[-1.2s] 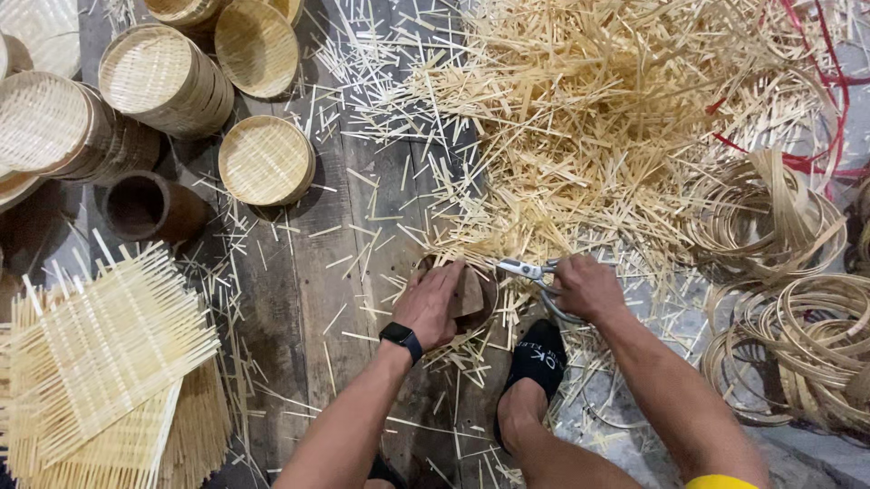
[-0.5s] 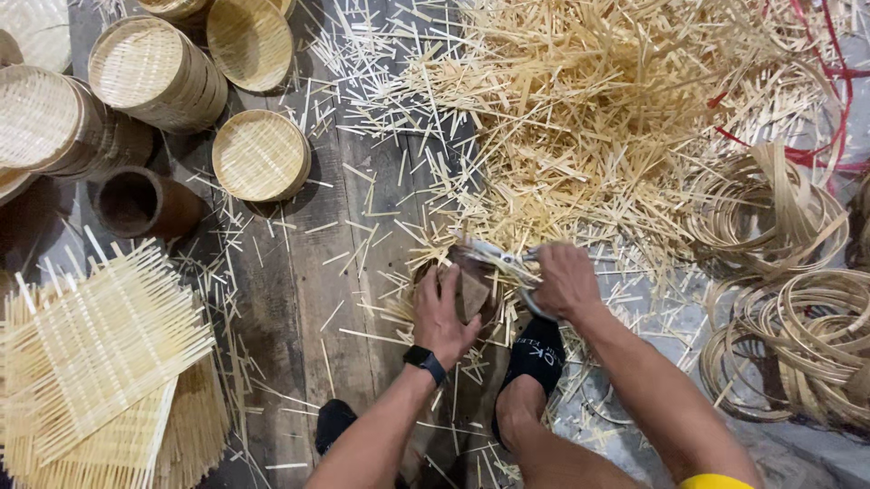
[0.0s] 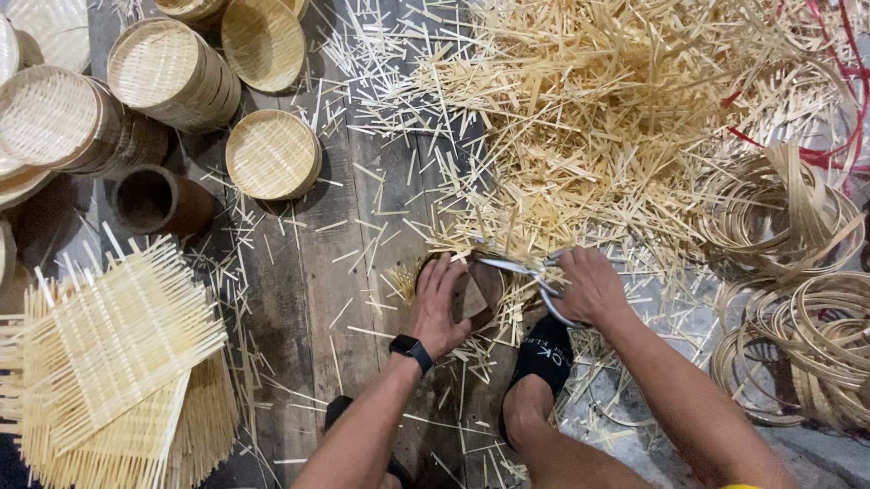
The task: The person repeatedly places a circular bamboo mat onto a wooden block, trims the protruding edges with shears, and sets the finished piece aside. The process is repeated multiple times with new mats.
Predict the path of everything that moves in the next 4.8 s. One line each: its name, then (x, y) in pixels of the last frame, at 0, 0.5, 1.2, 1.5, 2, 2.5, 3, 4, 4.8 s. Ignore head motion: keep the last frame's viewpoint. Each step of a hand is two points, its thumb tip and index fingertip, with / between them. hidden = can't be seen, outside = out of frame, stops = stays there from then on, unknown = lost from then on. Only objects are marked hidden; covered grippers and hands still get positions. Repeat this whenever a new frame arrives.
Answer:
metal shears: (533, 272) (531, 273) (518, 277) (513, 276) (512, 272) (583, 231) (587, 237) stops
round wooden block with handle: (468, 292) (454, 287) (463, 295) (459, 293) (453, 297) (454, 305) (466, 316) (456, 301) (500, 305)
round woven bamboo tray: hidden hidden hidden hidden hidden hidden (465, 318) (456, 307) (435, 300)
left hand: (465, 322)/(456, 262) (475, 306)/(421, 260) (466, 327)/(459, 262) (483, 315)/(466, 268) (467, 332)/(485, 296) (444, 266)/(438, 261) (459, 267)/(455, 261) (438, 319)/(439, 318) (396, 261)/(411, 279)
right hand: (543, 291)/(567, 263) (543, 293)/(562, 277) (536, 289)/(557, 288) (523, 289)/(543, 260) (526, 288)/(540, 269) (567, 268)/(600, 249) (495, 294)/(504, 292) (495, 315)/(496, 319) (524, 305)/(509, 294)

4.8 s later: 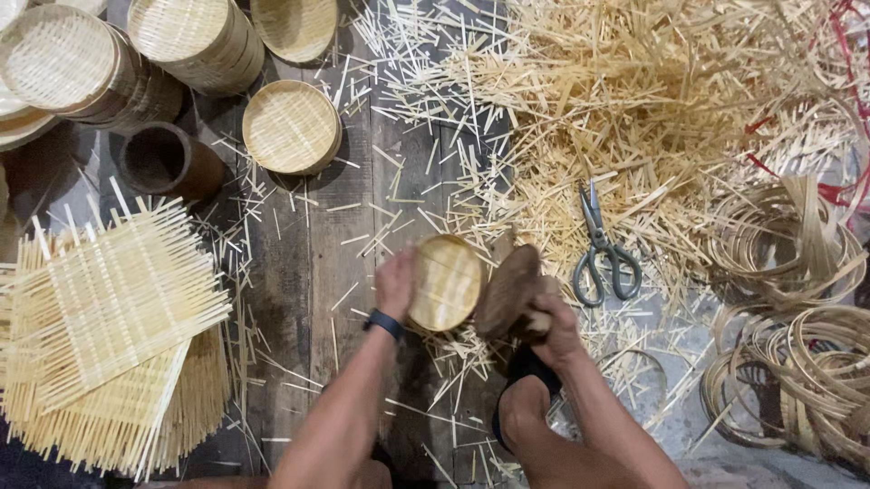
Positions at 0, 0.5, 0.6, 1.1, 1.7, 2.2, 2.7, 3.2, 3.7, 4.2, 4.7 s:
round wooden block with handle: (510, 295) (523, 321) (526, 324) (517, 327) (471, 281) (455, 283) hidden hidden hidden hidden hidden
round woven bamboo tray: (443, 283) (428, 245) (406, 214) (283, 115) (290, 112) stops
square woven bamboo mat: (125, 296) (125, 296) (125, 296) (125, 296) (125, 296) (114, 294) (396, 256) (453, 281) (447, 278) (469, 277) (469, 277)
thin bamboo ring: (629, 387) (629, 387) (629, 387) (629, 387) (629, 387) (629, 387) (629, 387) (629, 387) (629, 387) (629, 387) (751, 308)
left hand: (409, 239)/(420, 259) (434, 295)/(447, 273) (401, 262)/(416, 244) (299, 173)/(306, 153) (430, 252)/(441, 259) (178, 317)/(137, 283) (458, 330)/(466, 323) (407, 284)/(391, 273) (399, 290)/(392, 284) (351, 251)/(307, 231) (715, 373)/(706, 304)
right hand: (535, 297)/(520, 285) (550, 324)/(538, 317) (551, 329)/(535, 320) (536, 325)/(523, 302) (516, 265)/(486, 265) (512, 292)/(506, 289) (528, 269)/(500, 268) (493, 290)/(499, 278) (518, 278)/(532, 260) (699, 367)/(705, 372) (731, 298)/(737, 288)

